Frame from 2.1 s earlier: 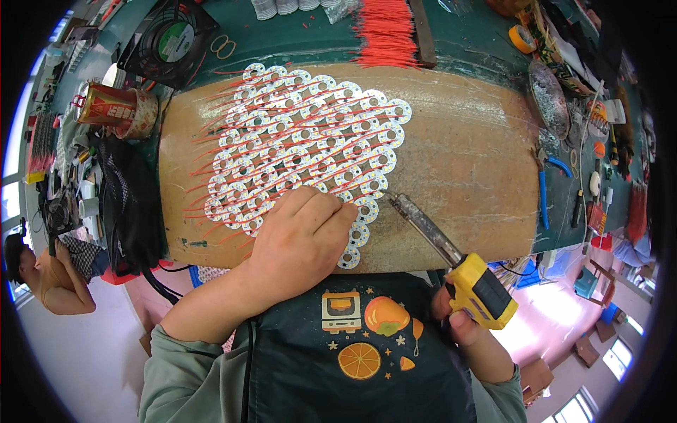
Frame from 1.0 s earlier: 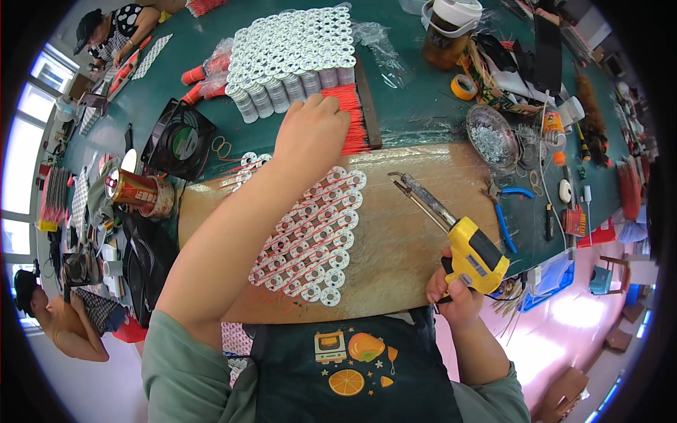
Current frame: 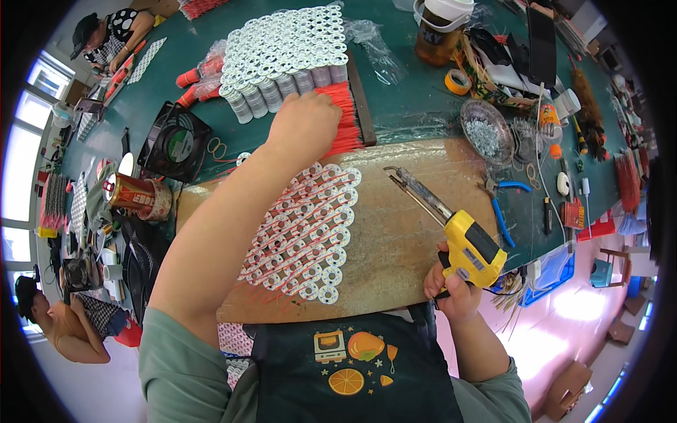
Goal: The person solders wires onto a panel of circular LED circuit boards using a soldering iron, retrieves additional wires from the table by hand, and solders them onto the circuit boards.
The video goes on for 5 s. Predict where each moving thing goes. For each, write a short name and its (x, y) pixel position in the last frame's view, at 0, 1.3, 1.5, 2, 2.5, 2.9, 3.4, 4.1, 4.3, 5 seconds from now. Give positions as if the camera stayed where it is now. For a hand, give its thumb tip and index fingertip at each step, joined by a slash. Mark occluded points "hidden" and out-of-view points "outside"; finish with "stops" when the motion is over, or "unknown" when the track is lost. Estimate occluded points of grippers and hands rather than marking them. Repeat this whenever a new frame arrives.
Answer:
yellow soldering gun: (462, 232) (465, 236) (445, 271) (434, 315) (434, 311) (434, 309) (437, 309) (438, 308) (442, 310) (586, 282)
small bunch of red wires: (328, 104) hidden hidden (255, 286) stops
left hand: (327, 123)/(328, 122) (295, 218)/(303, 206) (319, 274)/(327, 262) (328, 276)/(331, 268) stops
right hand: (448, 279)/(439, 241) (450, 286)/(441, 244) (430, 323)/(425, 277) (413, 348)/(422, 346) (416, 344)/(419, 340) (416, 342)/(416, 335) (421, 344)/(420, 336) (419, 353)/(416, 313) (427, 358)/(418, 313) (563, 325)/(561, 274)

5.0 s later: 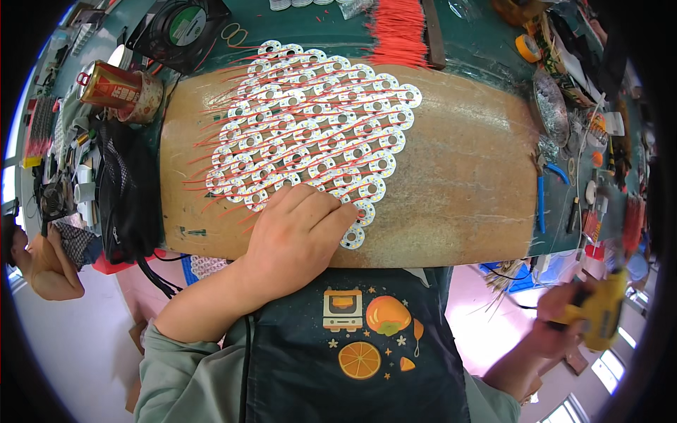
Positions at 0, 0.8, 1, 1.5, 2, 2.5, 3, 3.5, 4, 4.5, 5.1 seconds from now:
yellow soldering gun: (606, 299) (525, 297) (501, 295) (460, 286) (459, 283) (458, 283) (466, 290) (459, 294) (459, 295) (457, 294) (463, 298)

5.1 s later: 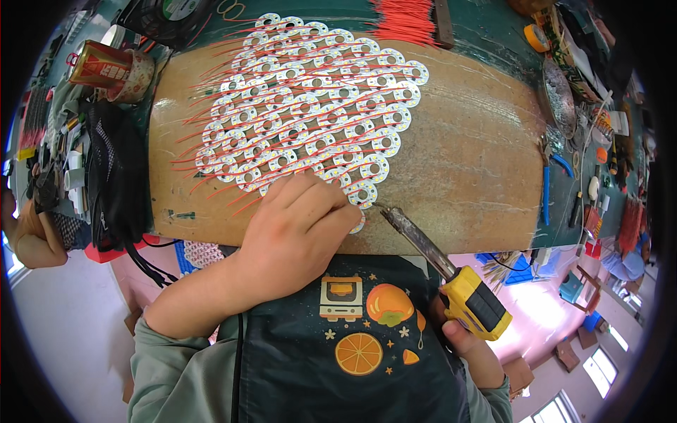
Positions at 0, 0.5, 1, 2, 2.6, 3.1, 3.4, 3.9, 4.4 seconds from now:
yellow soldering gun: (465, 289) (453, 292) (450, 290) (459, 296) (453, 297) stops
small bunch of red wires: (250, 208) (249, 206) (248, 206) (249, 207) (261, 217) stops
left hand: (339, 226)/(355, 215) (328, 237)/(342, 223) (333, 235)/(341, 222) (333, 235)/(345, 224) (324, 245)/(346, 230) stops
right hand: (438, 325)/(437, 313) (428, 328)/(424, 306) (425, 328)/(422, 299) (431, 331)/(425, 311) (431, 332)/(425, 309) (428, 338)/(427, 303) (428, 334)/(427, 303) (434, 332)/(428, 311) (433, 330)/(426, 304)

